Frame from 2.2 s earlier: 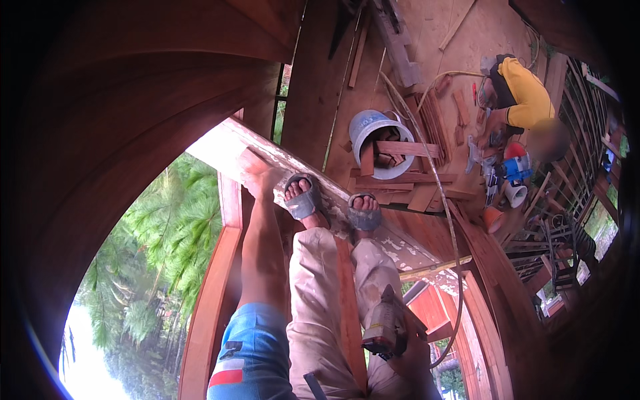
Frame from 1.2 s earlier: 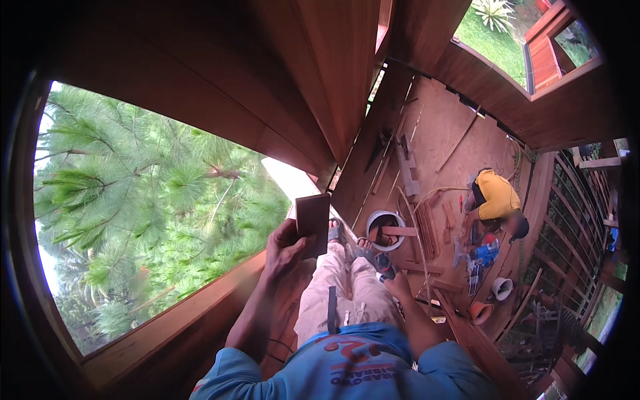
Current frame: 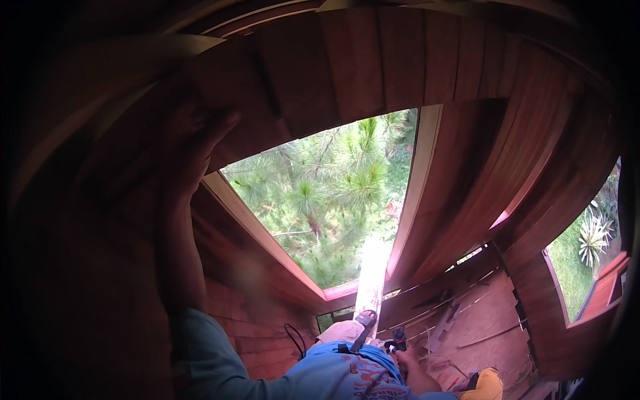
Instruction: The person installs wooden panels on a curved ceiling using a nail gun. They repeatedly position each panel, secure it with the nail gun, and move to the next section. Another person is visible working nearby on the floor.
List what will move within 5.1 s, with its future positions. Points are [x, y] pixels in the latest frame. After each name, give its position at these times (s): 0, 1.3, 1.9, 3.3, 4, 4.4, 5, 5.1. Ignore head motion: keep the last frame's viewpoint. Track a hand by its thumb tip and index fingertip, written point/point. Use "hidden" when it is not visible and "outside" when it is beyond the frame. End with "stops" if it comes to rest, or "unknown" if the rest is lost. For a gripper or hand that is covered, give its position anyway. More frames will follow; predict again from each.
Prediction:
pneumatic nail gun: [397, 341] [388, 334] [386, 336] [383, 339] [376, 332] stops
left hand: [233, 115]/[223, 100] [243, 110]/[237, 92] [246, 106]/[240, 89] [249, 103]/[239, 85] [244, 109]/[232, 89] stops
right hand: [396, 354]/[402, 347] [385, 345]/[392, 342] [384, 348]/[391, 346] [380, 351]/[392, 350] [373, 345]/[383, 340] stops

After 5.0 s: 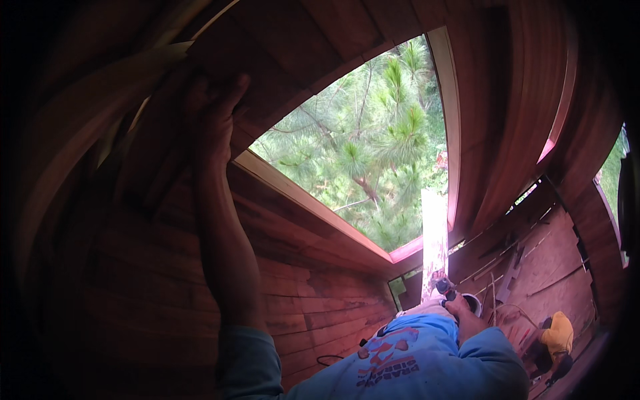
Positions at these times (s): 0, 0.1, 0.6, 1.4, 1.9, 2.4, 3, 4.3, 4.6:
pneumatic nail gun: [444, 290] [444, 289] [443, 284] [425, 240] [413, 222] [373, 169] [351, 134] [343, 126] [345, 123]
left hand: [246, 77]/[230, 66] [246, 77]/[230, 66] [249, 76]/[231, 57] [253, 76]/[236, 64] [257, 77]/[238, 64] [257, 72]/[244, 60] [257, 70]/[245, 56] [256, 66]/[246, 56] [256, 65]/[245, 50]
right hand: [444, 303]/[456, 296] [444, 302]/[455, 296] [443, 296]/[451, 288] [417, 256]/[423, 250] [404, 248]/[411, 241] [361, 222]/[362, 198] [330, 191]/[337, 142] [322, 183]/[333, 138] [320, 179]/[332, 130]

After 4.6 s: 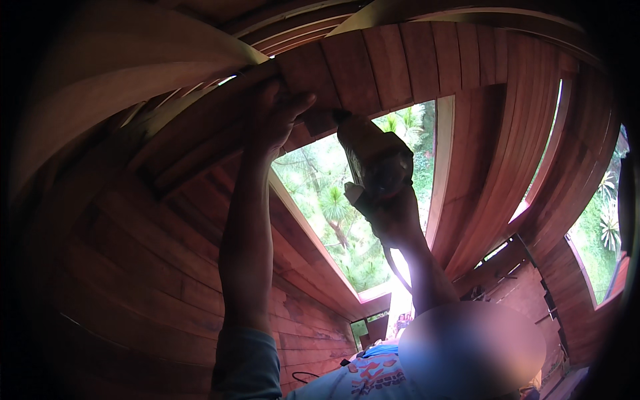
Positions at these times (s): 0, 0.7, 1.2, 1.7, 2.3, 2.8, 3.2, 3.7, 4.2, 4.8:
pneumatic nail gun: [375, 160] [351, 167] [356, 164] [358, 165] [409, 169] [395, 104] [381, 83] [435, 170] [414, 125] [382, 76]
left hand: [316, 94]/[306, 78] [315, 94]/[307, 83] [315, 93]/[307, 81] [317, 92]/[308, 80] [308, 94]/[298, 85] [308, 92]/[299, 90] [307, 95]/[300, 83] [293, 91]/[288, 86] [295, 92]/[289, 87] [301, 92]/[302, 89]
right hand: [350, 199]/[361, 164] [334, 208]/[344, 180] [333, 206]/[345, 182] [339, 209]/[350, 184] [388, 204]/[388, 193] [367, 145]/[373, 151] [360, 128]/[370, 141] [418, 204]/[416, 194] [390, 166]/[395, 172] [360, 116]/[363, 117]

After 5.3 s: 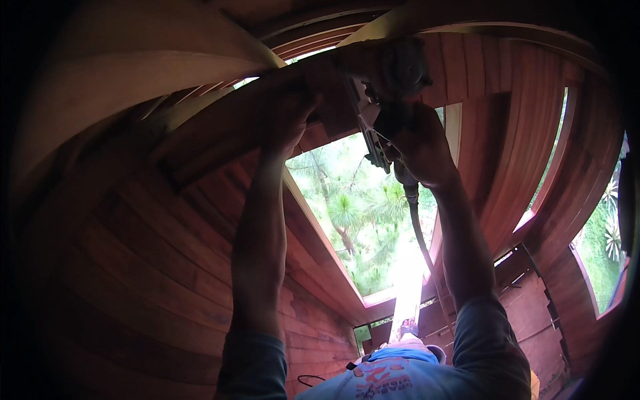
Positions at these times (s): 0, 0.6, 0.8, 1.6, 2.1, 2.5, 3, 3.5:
pneumatic nail gun: [390, 78] [384, 83] [364, 79] [389, 112] [417, 272] [434, 322] [444, 338] [438, 338]
left hand: [318, 92]/[320, 89] [318, 91]/[320, 87] [318, 93]/[317, 86] [319, 90]/[318, 85] [308, 97]/[305, 89] [278, 131]/[272, 123] [270, 145]/[259, 136] [262, 149]/[246, 142]
right hand: [372, 115]/[377, 122] [368, 131]/[369, 134] [351, 122]/[359, 137] [369, 163]/[378, 166] [407, 284]/[411, 288] [431, 337]/[433, 335] [439, 348]/[435, 352] [436, 352]/[442, 351]

